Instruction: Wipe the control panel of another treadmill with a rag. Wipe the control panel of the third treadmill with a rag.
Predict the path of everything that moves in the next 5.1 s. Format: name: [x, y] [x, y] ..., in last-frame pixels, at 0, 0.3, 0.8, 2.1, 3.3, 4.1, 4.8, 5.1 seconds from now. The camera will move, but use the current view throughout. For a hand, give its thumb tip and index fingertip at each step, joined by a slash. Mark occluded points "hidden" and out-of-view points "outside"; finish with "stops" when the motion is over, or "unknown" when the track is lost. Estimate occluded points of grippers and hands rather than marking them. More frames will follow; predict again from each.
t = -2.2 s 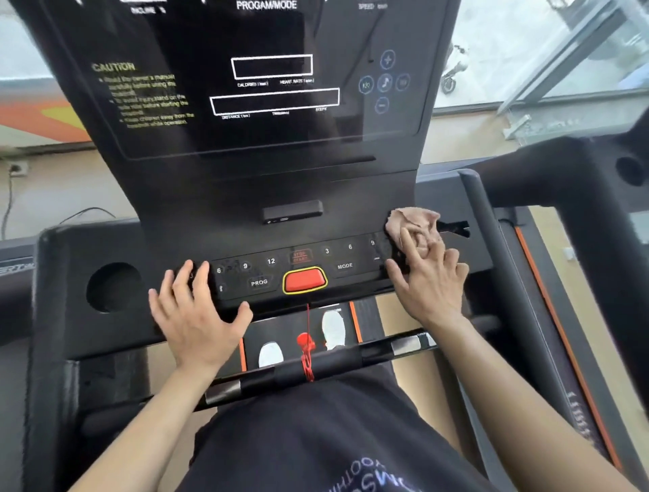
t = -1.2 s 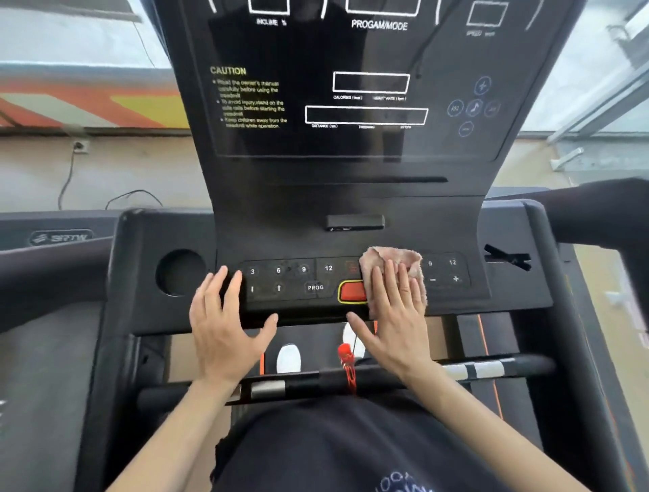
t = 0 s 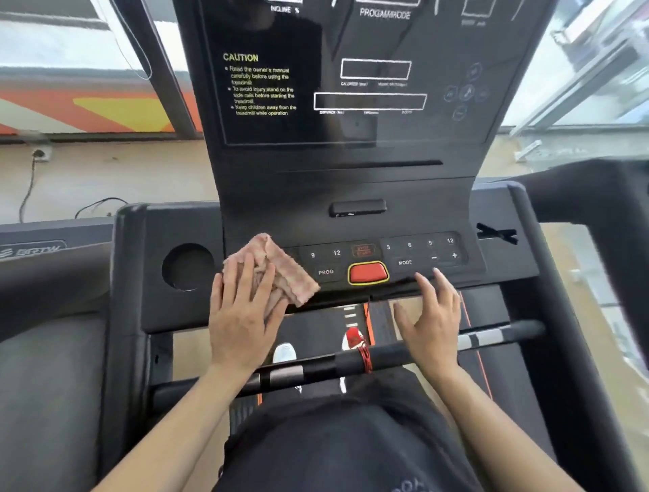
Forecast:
pink cleaning rag: [270, 272] [299, 271] [402, 267] outside outside hidden hidden hidden
left hand: [279, 297]/[265, 264] [303, 292]/[298, 263] [409, 289]/[403, 264] outside outside unknown
right hand: [401, 303]/[418, 278] [425, 310]/[440, 281] [469, 328]/[475, 298] outside outside unknown

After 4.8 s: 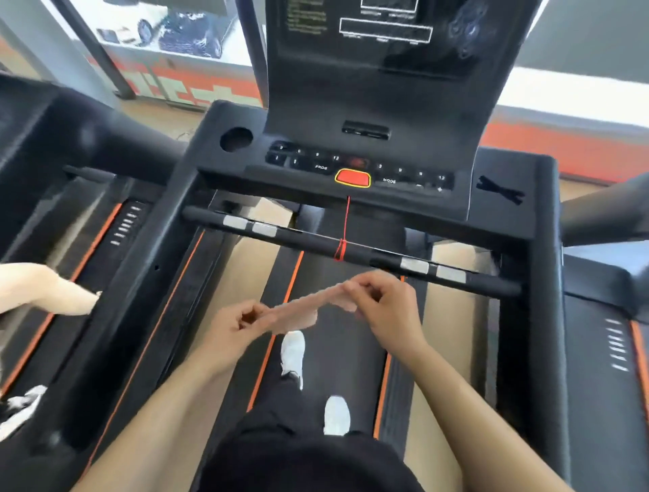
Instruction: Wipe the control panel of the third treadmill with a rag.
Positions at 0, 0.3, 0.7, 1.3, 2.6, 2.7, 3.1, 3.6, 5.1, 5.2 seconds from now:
pink cleaning rag: [306, 307] [291, 208] [280, 97] [296, 35] outside [340, 27] outside outside [441, 59] [442, 56]
left hand: [273, 318]/[271, 327] [253, 191]/[252, 197] [247, 83]/[249, 85] [262, 33]/[265, 39] [270, 56]/[267, 48] [270, 56]/[267, 49] [275, 67]/[267, 41] [328, 97]/[333, 76] [363, 117]/[371, 86] [363, 119]/[371, 87]
right hand: [348, 283]/[347, 293] [319, 186]/[316, 189] [312, 63]/[306, 52] [278, 37]/[273, 9] [316, 27]/outside [320, 58]/[317, 11] [334, 3]/outside outside [410, 75]/[446, 36] [411, 70]/[447, 31]

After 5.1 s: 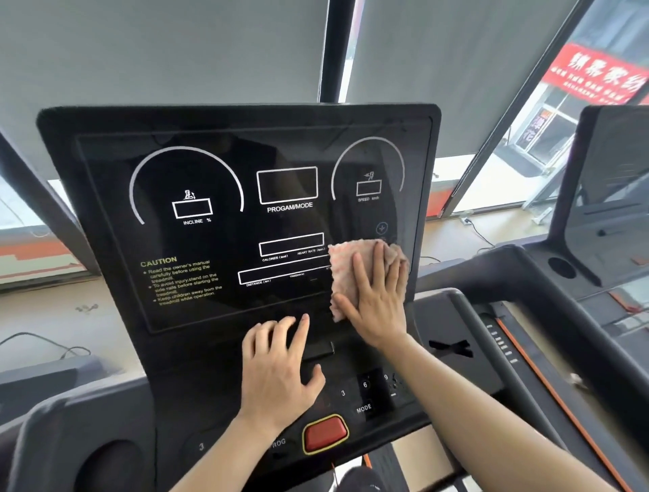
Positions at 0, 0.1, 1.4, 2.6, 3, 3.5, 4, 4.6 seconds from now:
pink cleaning rag: [365, 274] [365, 272] [394, 314] [402, 322] [389, 316] [308, 334] [211, 369] [233, 401]
left hand: [314, 367]/[301, 322] [313, 368]/[302, 322] [337, 357]/[341, 322] [389, 335]/[420, 316] [373, 328]/[399, 307] [292, 357]/[311, 324] [193, 404]/[205, 361] [262, 441]/[258, 389]
right hand: [338, 294]/[358, 251] [338, 290]/[358, 247] [418, 325]/[411, 281] [401, 355]/[404, 323] [400, 358]/[407, 338] [367, 379]/[374, 353] [367, 382]/[374, 354] [367, 391]/[371, 358]

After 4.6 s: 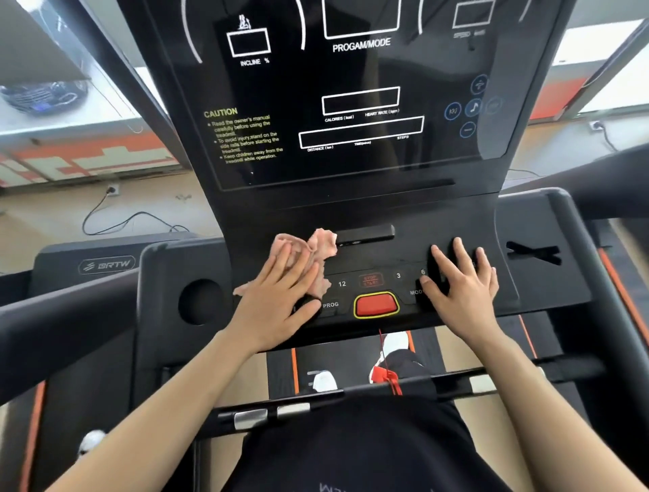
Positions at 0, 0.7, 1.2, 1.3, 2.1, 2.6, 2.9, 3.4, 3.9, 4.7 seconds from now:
pink cleaning rag: [294, 264] [433, 237] [501, 255] [500, 256] [499, 276] [448, 274] [422, 279] [360, 285] [255, 331] [304, 359]
left hand: [318, 300]/[317, 259] [437, 283]/[447, 240] [482, 302]/[507, 260] [458, 299]/[468, 254] [398, 316]/[372, 265] [381, 312]/[365, 265] [290, 333]/[247, 287] [284, 336]/[239, 292] [223, 374]/[208, 317] [299, 342]/[299, 335]
right hand: [425, 278]/[435, 250] [488, 306]/[497, 286] [508, 330]/[507, 312] [511, 312]/[509, 294] [471, 317]/[488, 273] [407, 317]/[430, 269] [400, 310]/[404, 274] [336, 315]/[345, 277] [251, 358]/[237, 338] [337, 363]/[341, 333]

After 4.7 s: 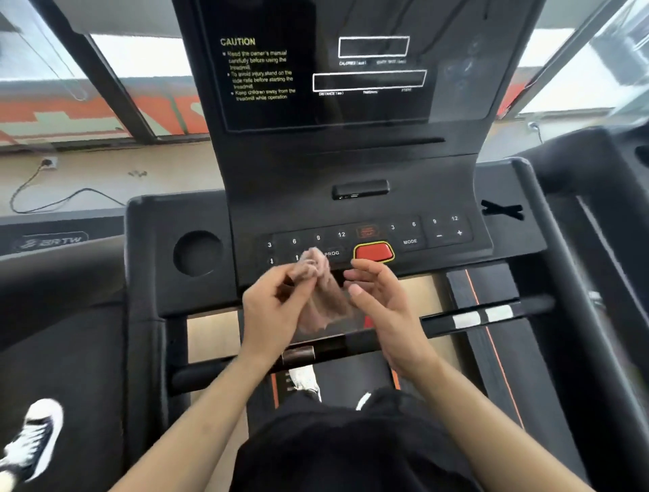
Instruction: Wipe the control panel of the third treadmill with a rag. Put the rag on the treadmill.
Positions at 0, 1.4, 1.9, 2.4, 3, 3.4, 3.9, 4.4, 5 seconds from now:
pink cleaning rag: [318, 292] outside outside outside outside outside outside outside outside
left hand: [314, 276]/[312, 272] outside outside outside outside outside outside outside outside
right hand: [353, 291]/[353, 267] outside outside outside outside outside outside outside outside

